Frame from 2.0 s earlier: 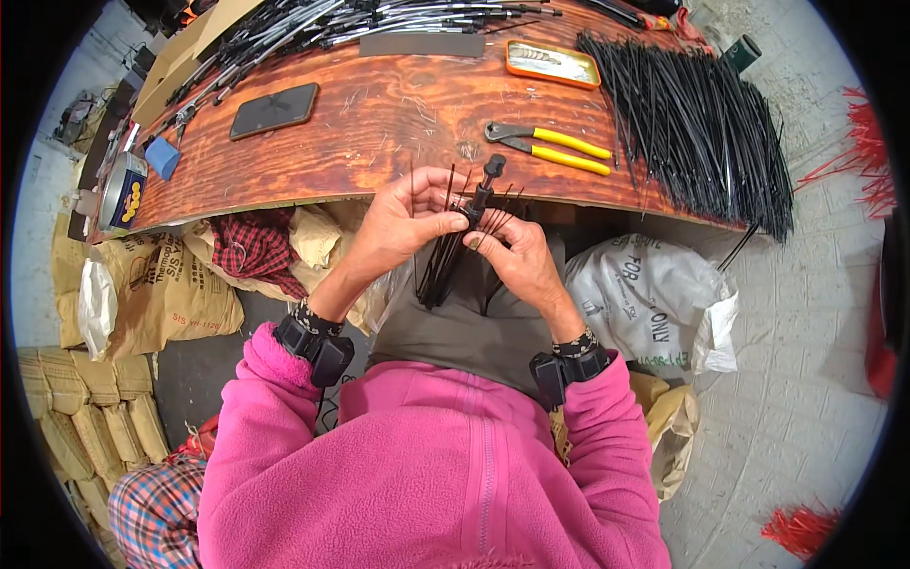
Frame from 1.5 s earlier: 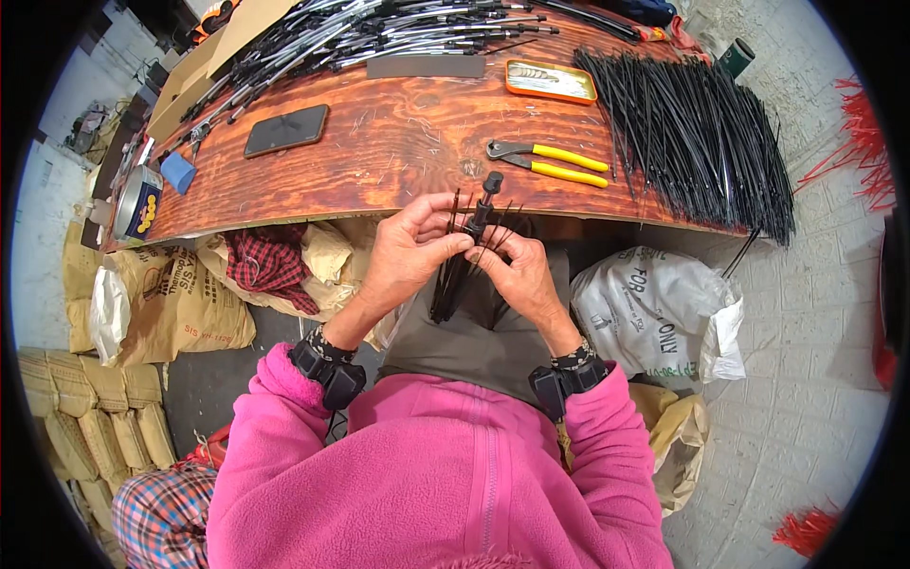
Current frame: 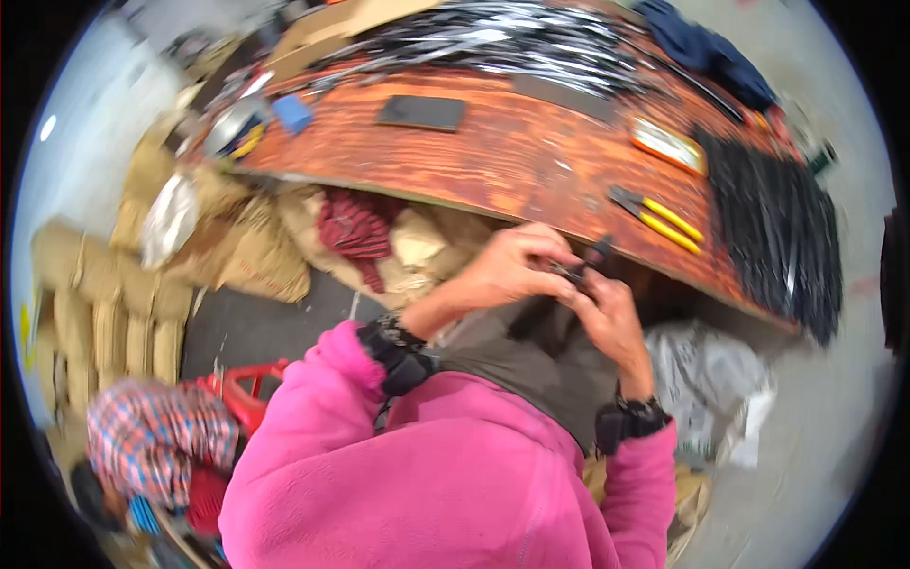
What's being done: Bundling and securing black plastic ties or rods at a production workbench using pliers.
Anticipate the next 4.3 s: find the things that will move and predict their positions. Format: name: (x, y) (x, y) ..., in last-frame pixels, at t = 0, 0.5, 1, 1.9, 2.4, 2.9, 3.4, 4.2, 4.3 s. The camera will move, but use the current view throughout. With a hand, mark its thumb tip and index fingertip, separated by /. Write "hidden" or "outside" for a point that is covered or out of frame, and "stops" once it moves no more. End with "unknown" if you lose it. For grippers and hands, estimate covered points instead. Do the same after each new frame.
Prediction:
black umbrella shaft with bundle of thin ribs: (569, 284) (514, 253) (397, 263) (369, 298) (373, 301) (383, 295) (493, 271) (557, 292) (555, 291)
left hand: (563, 293)/(568, 269) (513, 263)/(508, 235) (397, 263)/(387, 246) (365, 282)/(350, 264) (366, 289)/(349, 271) (374, 292)/(361, 269) (478, 276)/(487, 246) (547, 289)/(560, 259) (546, 288)/(559, 258)
right hand: (566, 291)/(562, 280) (516, 260)/(511, 243) (405, 263)/(394, 253) (357, 281)/(351, 268) (367, 281)/(362, 270) (382, 283)/(378, 270) (497, 285)/(493, 262) (561, 298)/(547, 278) (559, 297)/(546, 277)

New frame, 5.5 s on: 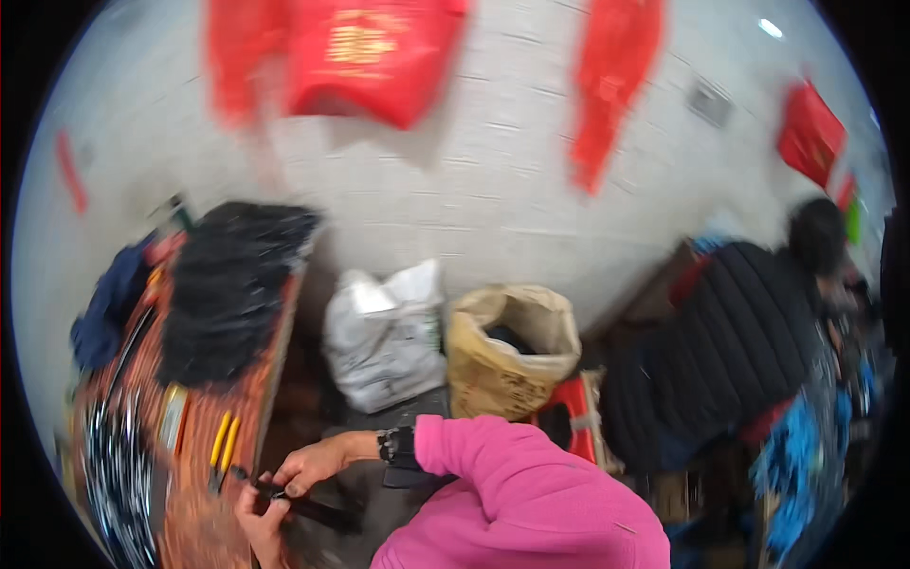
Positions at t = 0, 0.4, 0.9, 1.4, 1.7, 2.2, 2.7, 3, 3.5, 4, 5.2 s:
black umbrella shaft with bundle of thin ribs: (289, 498) (327, 437) (299, 483) (299, 518) (288, 524) (276, 540) (274, 533) (275, 527) (274, 529) (272, 529) (272, 521)
left hand: (278, 500)/(263, 480) (314, 435)/(309, 407) (306, 490)/(293, 469) (306, 518)/(284, 500) (291, 523)/(268, 506) (277, 544)/(254, 526) (276, 535)/(257, 521) (276, 528)/(259, 516) (274, 527)/(258, 516) (270, 526)/(257, 515) (273, 517)/(259, 507)
right hand: (293, 503)/(283, 510) (325, 432)/(313, 443) (304, 454)/(293, 459) (299, 502)/(288, 493) (299, 519)/(294, 512) (290, 536)/(288, 527) (283, 528)/(282, 520) (284, 523)/(283, 516) (283, 520)/(282, 513) (282, 521)/(282, 513) (278, 519)/(271, 504)

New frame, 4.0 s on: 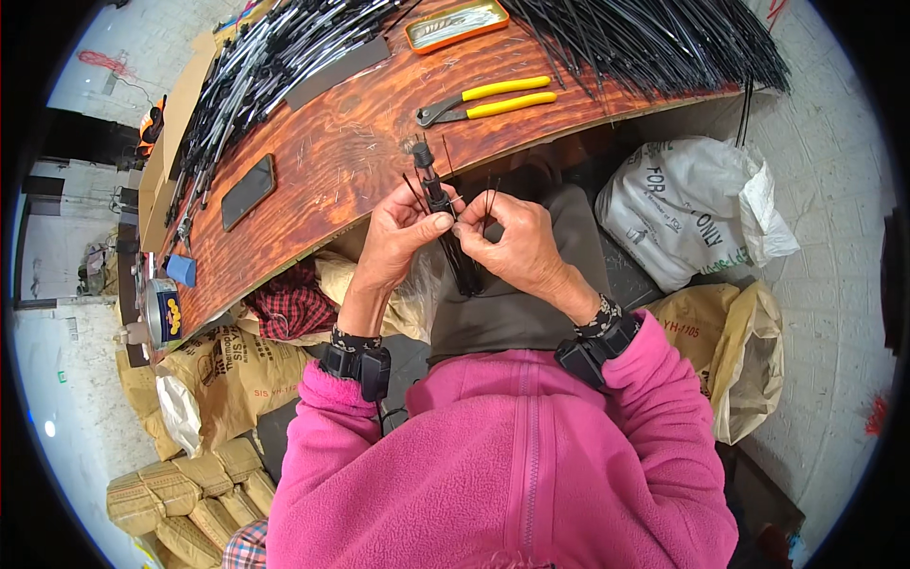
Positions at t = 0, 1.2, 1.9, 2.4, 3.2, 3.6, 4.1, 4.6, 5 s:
black umbrella shaft with bundle of thin ribs: (444, 219) (457, 215) (457, 215) (459, 214) stops
left hand: (448, 218)/(448, 189) (465, 214)/(463, 186) (462, 213)/(465, 184) (461, 210)/(466, 180) (469, 207)/(468, 175) (465, 210)/(472, 180) (460, 212)/(468, 185) (476, 208)/(474, 177) (476, 215)/(470, 180)
right hand: (466, 226)/(479, 221) (468, 222)/(483, 202) (480, 203)/(483, 198) (483, 197)/(481, 194) (488, 194)/(486, 190) (490, 194)/(488, 190) (490, 194)/(488, 192) (487, 196)/(488, 190) (483, 204)/(484, 197)

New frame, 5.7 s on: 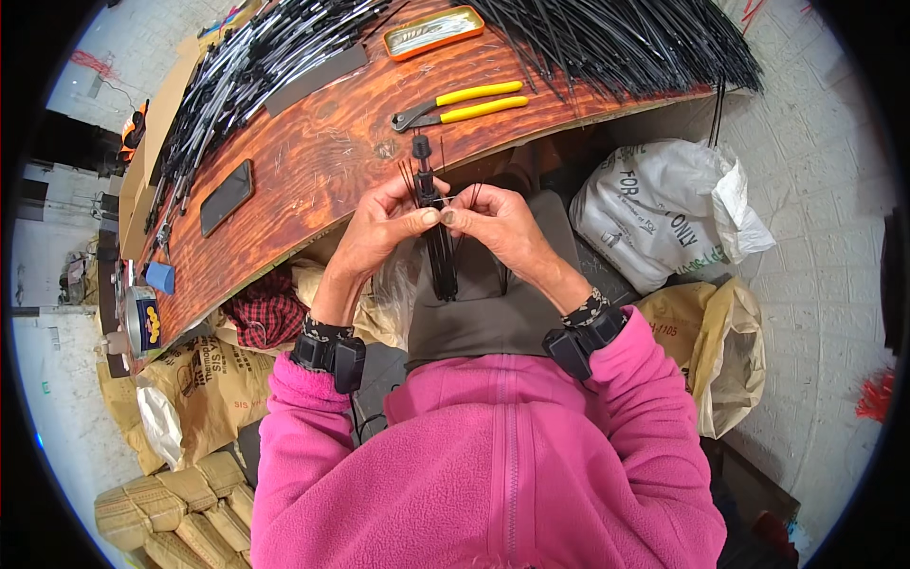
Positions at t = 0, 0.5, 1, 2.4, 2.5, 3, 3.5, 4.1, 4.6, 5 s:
left hand: (439, 217)/(443, 187) (438, 220)/(440, 193) (429, 220)/(434, 195) (419, 209)/(424, 185) (418, 210)/(423, 188) (418, 212)/(423, 187) (418, 212)/(425, 187) (415, 213)/(422, 188) (423, 221)/(427, 195) (427, 228)/(432, 204)
right hand: (447, 216)/(452, 221) (446, 219)/(454, 216) (443, 219)/(451, 213) (432, 211)/(449, 208) (431, 211)/(449, 209) (433, 209)/(451, 210) (432, 211)/(448, 208) (427, 218)/(442, 212) (432, 227)/(451, 215) (418, 258)/(425, 207)

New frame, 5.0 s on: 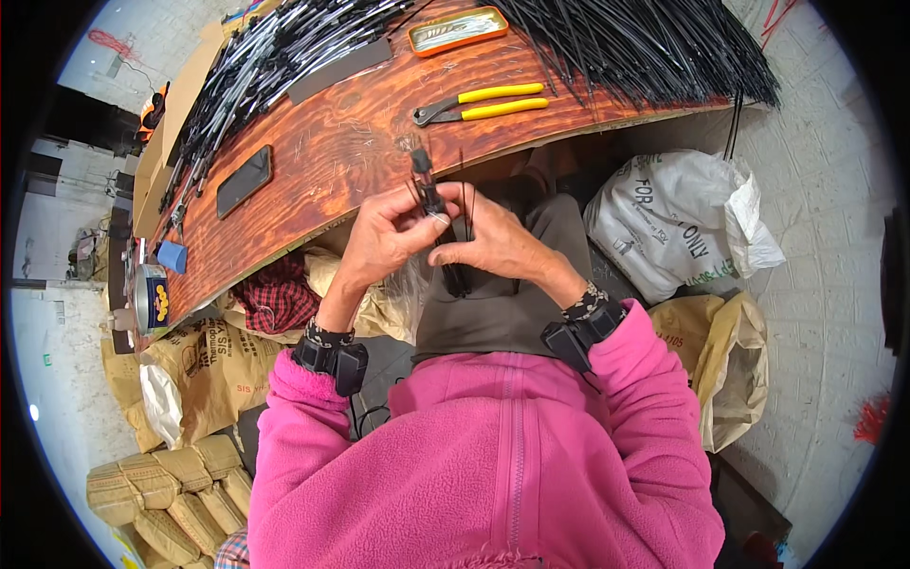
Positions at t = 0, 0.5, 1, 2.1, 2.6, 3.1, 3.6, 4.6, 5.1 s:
black umbrella shaft with bundle of thin ribs: (437, 220) (449, 218) (458, 224) (461, 210) (465, 214) (461, 218) (438, 215) (430, 211) (429, 211)
left hand: (445, 221)/(451, 197) (444, 216)/(439, 184) (465, 228)/(488, 219) (475, 206)/(480, 204) (478, 206)/(492, 193) (477, 215)/(490, 204) (446, 211)/(467, 201) (435, 206)/(460, 197) (434, 207)/(459, 198)
right hand: (434, 250)/(444, 200) (428, 264)/(425, 231) (437, 276)/(434, 263) (491, 201)/(493, 202) (494, 210)/(492, 208) (502, 209)/(505, 212) (492, 35)/(477, 27) (484, 36)/(453, 27) (486, 38)/(457, 28)

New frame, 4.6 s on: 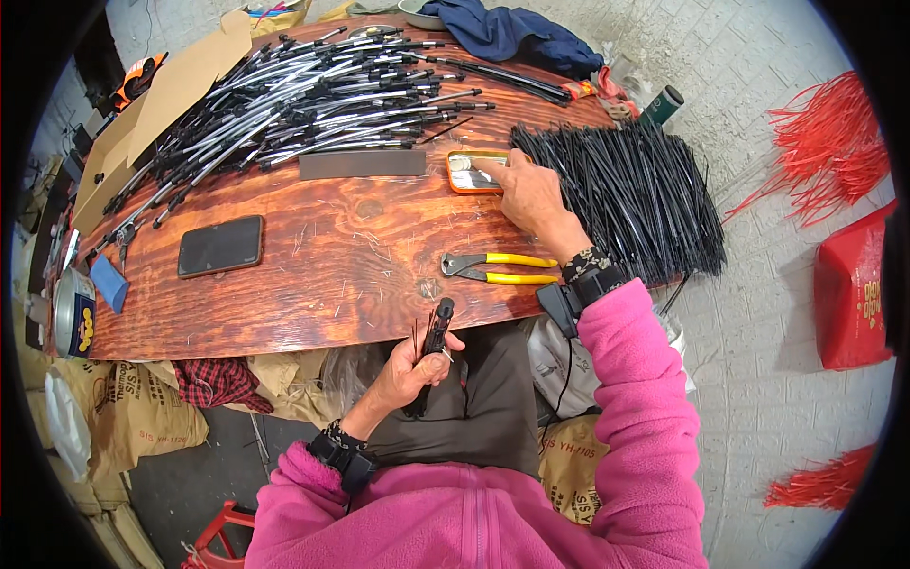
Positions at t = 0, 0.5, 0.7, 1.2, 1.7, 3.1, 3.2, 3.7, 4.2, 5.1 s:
yellow-handled pliers: (499, 267) (499, 267) (499, 267) (499, 267) (499, 267) (498, 269) (501, 269) (490, 364) (492, 363) (493, 379)
left hand: (443, 357)/(456, 345) (442, 358)/(455, 346) (441, 357)/(454, 345) (442, 358)/(455, 346) (440, 345)/(453, 338) (444, 355)/(460, 329) (437, 354)/(455, 327) stops
right hand: (508, 183)/(483, 162) (508, 184)/(485, 163) (509, 185)/(487, 164) (515, 184)/(494, 161) (506, 301)/(490, 288) (503, 277)/(517, 265) (503, 296)/(514, 293) (488, 382)/(495, 367) (490, 380)/(506, 366) (507, 406)/(511, 393)

